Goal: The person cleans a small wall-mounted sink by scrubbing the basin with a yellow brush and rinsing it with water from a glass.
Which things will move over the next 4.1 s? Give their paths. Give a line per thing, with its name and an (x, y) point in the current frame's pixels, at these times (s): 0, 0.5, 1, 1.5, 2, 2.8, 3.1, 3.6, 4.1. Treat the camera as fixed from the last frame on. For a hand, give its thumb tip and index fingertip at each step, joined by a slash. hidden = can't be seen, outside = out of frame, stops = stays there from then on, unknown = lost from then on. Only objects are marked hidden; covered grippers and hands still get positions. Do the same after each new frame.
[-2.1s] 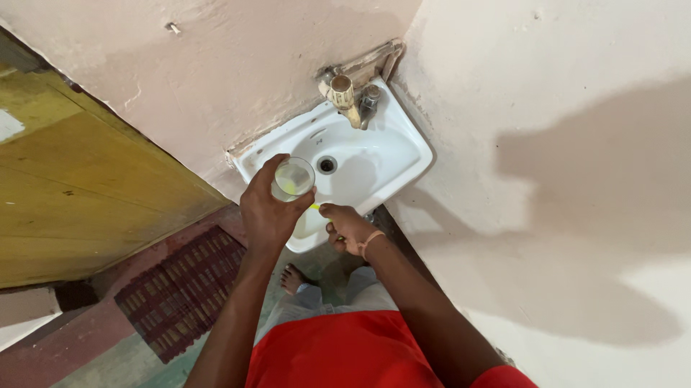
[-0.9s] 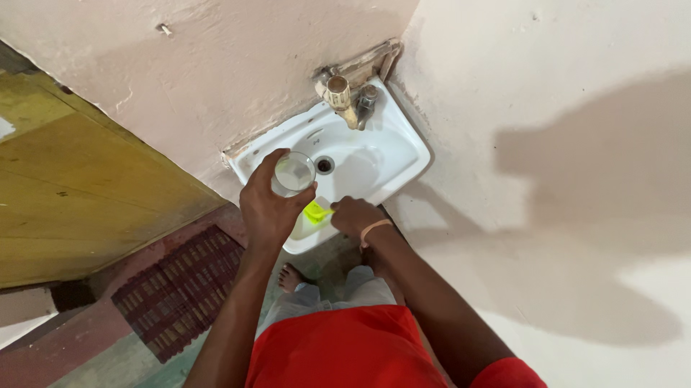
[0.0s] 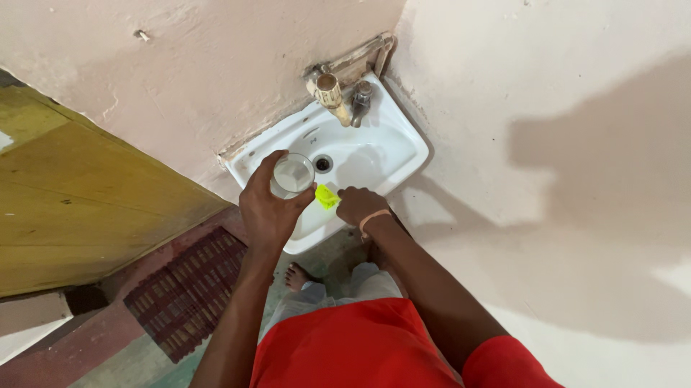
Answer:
clear drinking glass: (292, 176) (298, 172) (311, 167) (319, 162) (323, 161) (333, 156) (341, 156) (343, 167) (345, 172)
yellow scrub brush: (329, 197) (335, 195) (352, 185) (363, 173) (372, 163) (393, 153) (384, 147) (369, 129) (367, 131)
left hand: (315, 189)/(285, 153) (323, 186)/(291, 150) (333, 177)/(299, 144) (344, 172)/(309, 139) (348, 170)/(312, 140) (356, 164)/(321, 136) (363, 164)/(329, 136) (366, 172)/(330, 148) (368, 176)/(332, 153)
right hand: (344, 204)/(339, 195) (350, 200)/(346, 195) (366, 188)/(367, 191) (374, 176)/(380, 180) (381, 169)/(388, 165) (404, 151)/(410, 147) (400, 151)/(398, 150) (393, 133)/(388, 136) (397, 135)/(380, 136)

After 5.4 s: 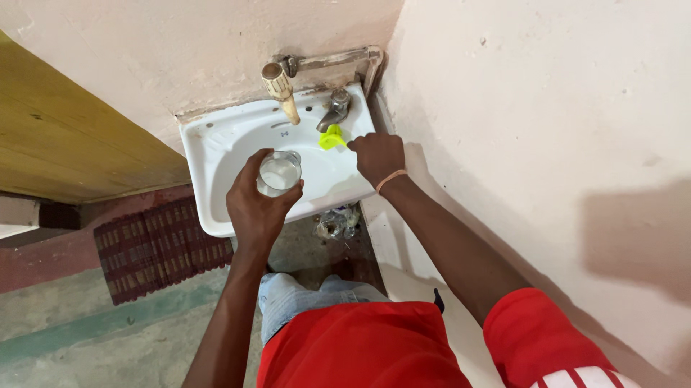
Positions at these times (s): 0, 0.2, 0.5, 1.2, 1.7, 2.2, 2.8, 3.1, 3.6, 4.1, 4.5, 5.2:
clear drinking glass: (279, 174) (280, 171) (280, 168) (275, 155) (268, 145) (273, 139) (271, 127) (273, 126) (263, 127) (242, 145) (236, 148) (226, 151)
yellow scrub brush: (336, 138) (350, 159) (344, 167) (344, 165) (322, 178) (306, 187) (315, 180) (292, 190) (297, 190) (294, 191) (315, 182) (283, 198)
left hand: (300, 184)/(269, 153) (300, 182)/(270, 148) (301, 179)/(271, 146) (293, 171)/(270, 130) (281, 171)/(265, 121) (283, 167)/(272, 114) (268, 152)/(270, 99) (271, 150)/(272, 99) (271, 155)/(262, 99) (255, 169)/(236, 119) (251, 171)/(231, 120) (241, 175)/(222, 126)
right hand: (360, 148)/(351, 147) (361, 158)/(366, 156) (354, 171)/(361, 167) (358, 168)/(359, 167) (337, 180)/(339, 179) (324, 188)/(323, 186) (326, 186)/(328, 187) (313, 191)/(312, 191) (317, 192)/(317, 192) (310, 191)/(309, 184) (328, 178)/(340, 177) (302, 194)/(310, 194)

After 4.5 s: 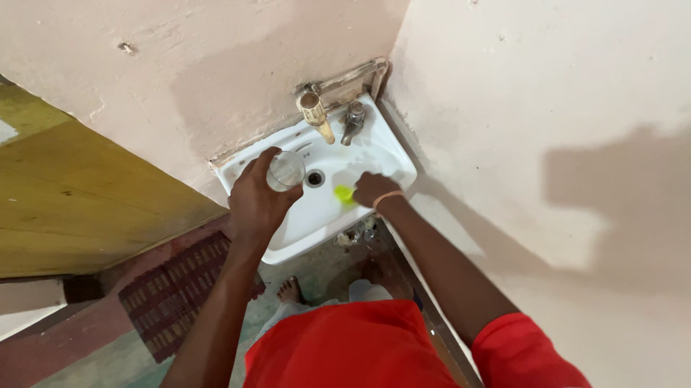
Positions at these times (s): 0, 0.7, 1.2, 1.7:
clear drinking glass: (285, 171) (277, 176) (270, 181) (265, 181)
yellow scrub brush: (345, 194) (317, 215) stops
left hand: (301, 190)/(276, 147) (293, 195)/(269, 154) (286, 199)/(263, 156) (282, 201)/(258, 157)
right hand: (358, 187)/(367, 184) (335, 207)/(342, 206) (329, 202)/(339, 198) (336, 204)/(345, 209)

